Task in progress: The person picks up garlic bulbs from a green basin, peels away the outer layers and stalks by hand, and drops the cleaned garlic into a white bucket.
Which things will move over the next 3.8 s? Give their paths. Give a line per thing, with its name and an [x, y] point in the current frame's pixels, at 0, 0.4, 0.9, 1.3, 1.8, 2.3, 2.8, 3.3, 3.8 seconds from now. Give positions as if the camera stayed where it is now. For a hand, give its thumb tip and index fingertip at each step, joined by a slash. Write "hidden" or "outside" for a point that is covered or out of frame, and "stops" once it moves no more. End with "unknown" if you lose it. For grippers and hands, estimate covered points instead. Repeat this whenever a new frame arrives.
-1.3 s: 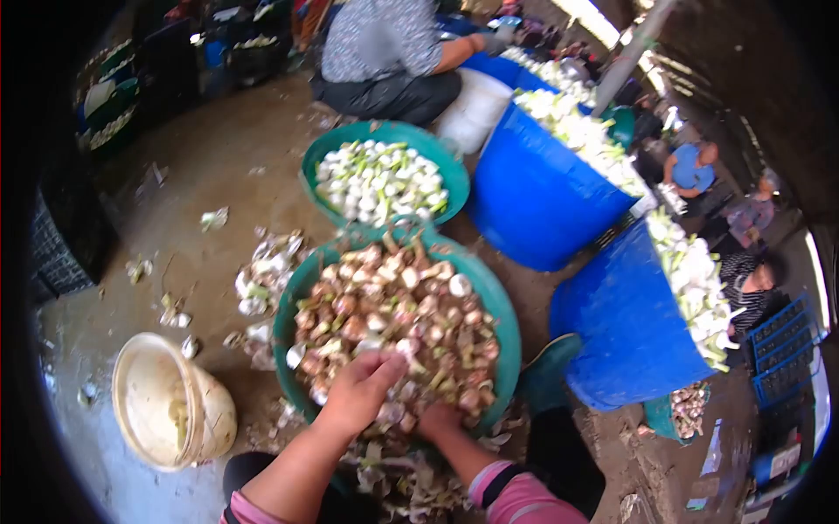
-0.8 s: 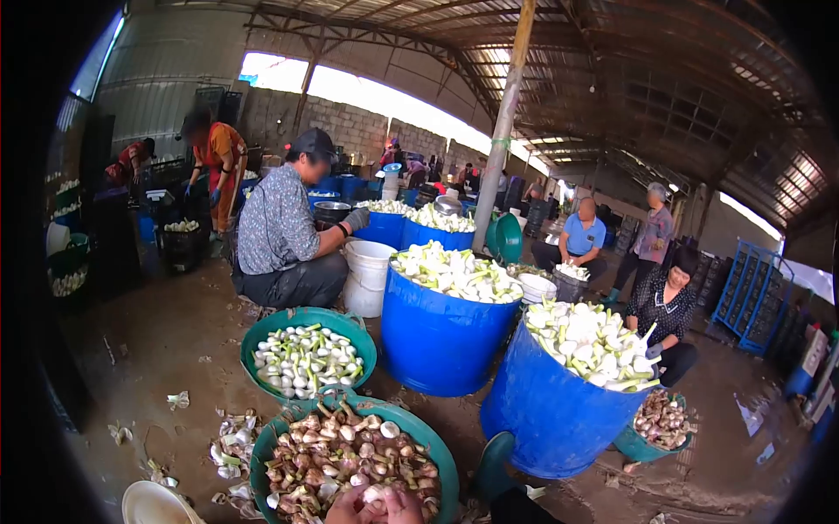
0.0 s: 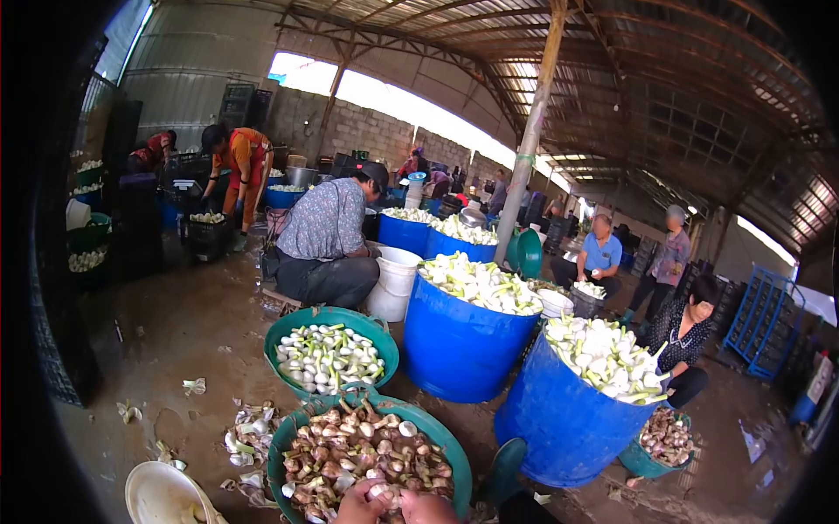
garlic bulb with green stalk: [383, 494] [381, 489] [388, 493] [391, 495] [355, 473] [370, 493] [382, 497] [396, 501] [405, 516]
left hand: [382, 499]/[373, 496] [379, 497]/[372, 493] [378, 495]/[381, 485] [382, 498]/[387, 488] [333, 463]/[351, 453] [359, 479]/[366, 473] [367, 479]/[377, 483] [382, 491]/[390, 489] [397, 510]/[404, 505]
right hand: [404, 504]/[399, 496] [407, 496]/[407, 497] [407, 488]/[411, 488] [406, 489]/[407, 484] [413, 516]/[423, 517] [400, 509]/[400, 505] [409, 506]/[405, 512] stops

